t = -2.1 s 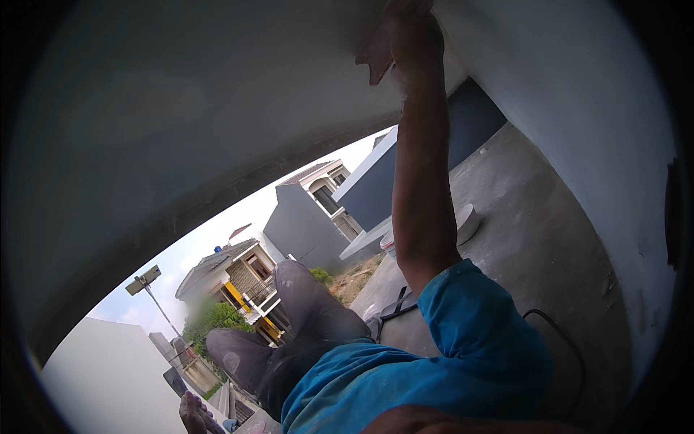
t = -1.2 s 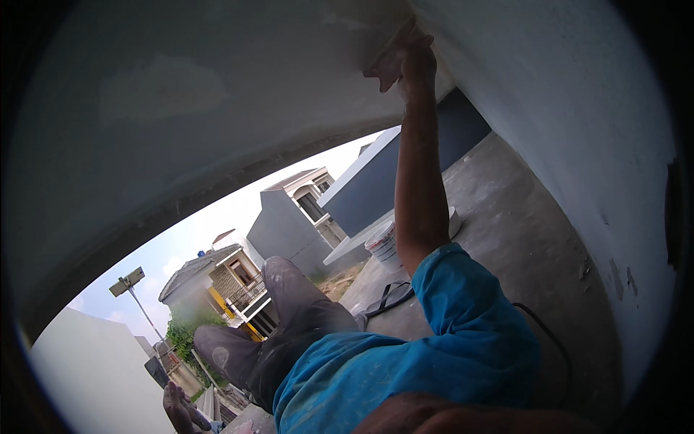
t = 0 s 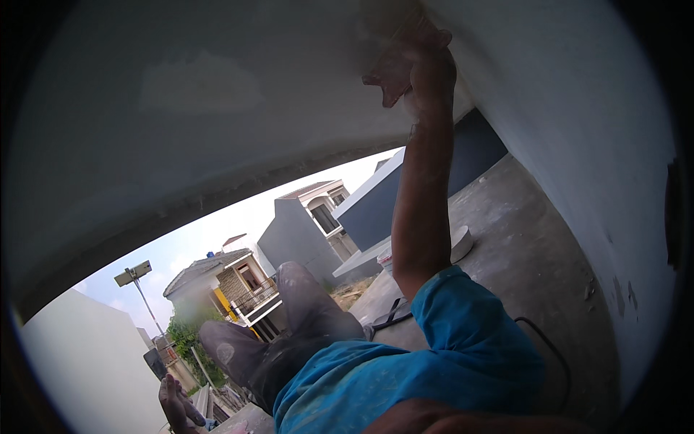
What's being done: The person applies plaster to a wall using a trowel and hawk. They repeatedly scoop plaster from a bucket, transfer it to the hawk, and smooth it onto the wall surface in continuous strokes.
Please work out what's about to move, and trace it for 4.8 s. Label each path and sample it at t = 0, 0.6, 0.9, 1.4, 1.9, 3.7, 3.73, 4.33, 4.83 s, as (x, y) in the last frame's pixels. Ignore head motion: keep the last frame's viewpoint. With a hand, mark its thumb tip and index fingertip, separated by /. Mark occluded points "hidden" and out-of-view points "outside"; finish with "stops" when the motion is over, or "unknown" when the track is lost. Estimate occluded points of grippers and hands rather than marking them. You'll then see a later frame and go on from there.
red plastic plaster spreader: (394, 67) (306, 62) (208, 77) (50, 240) (273, 234) (280, 272) (278, 271) (266, 268) (313, 239)
small metal putty knife: (157, 367) (163, 364) (160, 364) (165, 379) (219, 312) (225, 305) (225, 305) (217, 295) (288, 293)
left hand: (168, 376)/(176, 385) (169, 369)/(179, 379) (169, 367)/(181, 379) (164, 375)/(163, 375) (209, 322)/(232, 332) (227, 305)/(221, 301) (228, 305)/(223, 300) (228, 314)/(217, 307) (289, 257)/(293, 268)
right hand: (414, 35)/(414, 22) outside unknown

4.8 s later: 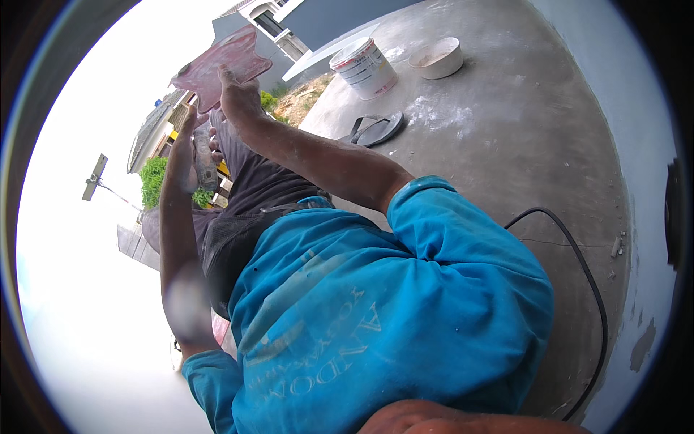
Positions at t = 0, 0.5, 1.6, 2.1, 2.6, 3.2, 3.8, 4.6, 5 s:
red plastic plaster spreader: (222, 67) (205, 82) (105, 205) (136, 399) (136, 416) (130, 365) (157, 417) outside outside
small metal putty knife: (204, 157) (214, 131) (146, 233) (155, 409) (186, 420) (172, 374) (166, 364) (223, 421) (232, 424)
small white plaster bowl: (438, 59) (440, 57) (298, 28) (160, 328) (248, 423) (238, 424) stops
left hand: (189, 111)/(205, 117) (192, 94)/(210, 100) (104, 214)/(120, 210) (145, 402)/(156, 394) (149, 427)/(155, 413) (131, 385)/(134, 363) outside/(157, 431) outside outside
right hand: (220, 69)/(231, 82) (413, 37)/(442, 40) (336, 10)/(337, 15) (160, 270)/(153, 280) (230, 383)/(232, 384) (142, 360)/(150, 363) (167, 356)/(165, 352) (206, 409)/(204, 404) (215, 412)/(214, 408)

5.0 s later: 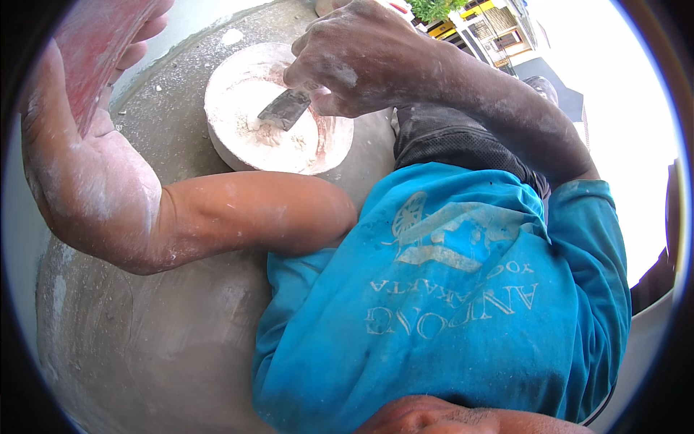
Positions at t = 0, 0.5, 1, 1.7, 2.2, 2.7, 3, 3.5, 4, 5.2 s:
red plastic plaster spreader: (100, 49) (97, 44) (88, 66) (106, 46) (110, 25) outside outside (473, 34) (445, 15) (544, 44)
small metal putty knife: (288, 106) (287, 126) (241, 148) (268, 127) (270, 109) (413, 24) outside hidden outside (304, 133)
right hand: (325, 80)/(336, 82) (321, 101)/(318, 95) (289, 110)/(291, 93) (301, 108)/(281, 103) (305, 94)/(288, 88) (427, 39)/(413, 34) outside outside outside (473, 137)/(488, 41)

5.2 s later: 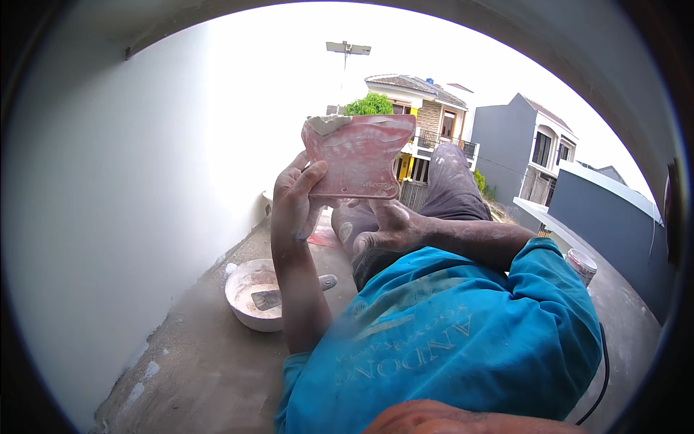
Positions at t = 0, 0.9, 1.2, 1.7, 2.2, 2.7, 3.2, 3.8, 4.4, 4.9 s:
red plastic plaster spreader: (358, 155) (596, 250) (650, 233) (649, 180) (653, 187) (658, 195) (652, 199) (654, 200) (655, 201) (651, 194)
left hand: (322, 161)/(331, 149) (385, 141)/(387, 137) (360, 156)/(363, 143) (350, 154)/(355, 144) (352, 159)/(359, 148) (349, 156)/(354, 143) (337, 158)/(343, 147) (343, 161)/(349, 150) (333, 157)/(339, 146) (337, 157)/(342, 147)
right hand: (356, 246)/(346, 183) (601, 257)/(600, 253) (656, 249)/(657, 239) (669, 194)/(664, 189) unknown

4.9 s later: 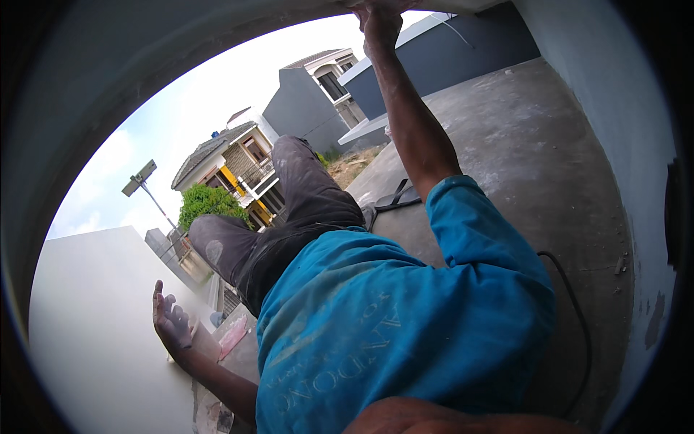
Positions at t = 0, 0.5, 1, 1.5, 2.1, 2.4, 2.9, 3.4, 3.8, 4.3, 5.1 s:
red plastic plaster spreader: (374, 7) outside (225, 18) (405, 17) (375, 12) (360, 14) (297, 19) (313, 25) (328, 31) (350, 42) (383, 14)
left hand: (157, 294)/(157, 282) (158, 295)/(160, 283) (160, 293)/(160, 280) (157, 294)/(158, 282) (160, 296)/(162, 284) (162, 293)/(163, 282) (173, 304)/(176, 300) (172, 301)/(176, 300) (174, 300)/(181, 299) (161, 293)/(162, 281) (166, 294)/(167, 282)
right hand: (369, 1)/(366, 8) outside (205, 33)/(230, 8) (405, 13)/(403, 12) (386, 1)/(374, 5) outside/(356, 8) outside (209, 22)/outside (139, 77)/(156, 31) (327, 53)/(339, 37) (383, 5)/(381, 4)

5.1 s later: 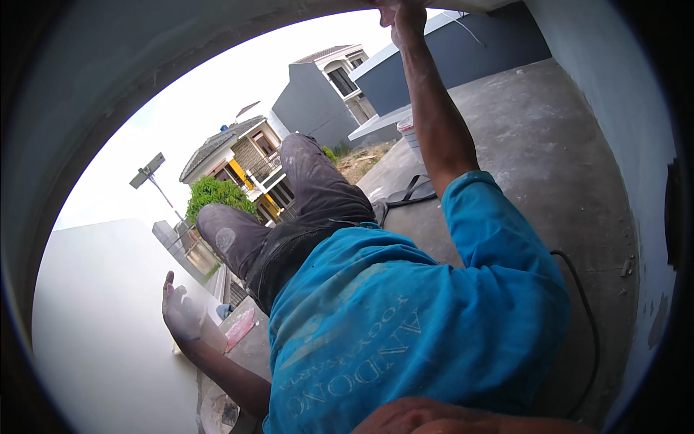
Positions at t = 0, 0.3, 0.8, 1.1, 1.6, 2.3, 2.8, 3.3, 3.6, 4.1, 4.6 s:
red plastic plaster spreader: (393, 9) (373, 7) (340, 2) (312, 4) (192, 38) (387, 6) (412, 3) (364, 5) (323, 8) (258, 22) (142, 57)
left hand: (169, 286)/(171, 274) (175, 288)/(184, 289) (223, 171)/(228, 159) (252, 150)/(256, 141) (156, 193)/(164, 179) (98, 286)/(104, 267) (124, 273)/(132, 261) (135, 267)/(143, 256) (135, 268)/(143, 255) (137, 267)/(147, 255) (128, 274)/(136, 262)
right hand: outside (372, 0)/(370, 1) (336, 4)/(335, 6) (297, 10)/(307, 4) (168, 62)/(183, 28) (375, 7)/outside outside outside (320, 10)/(318, 8) (248, 31)/(247, 36) (133, 81)/(148, 22)

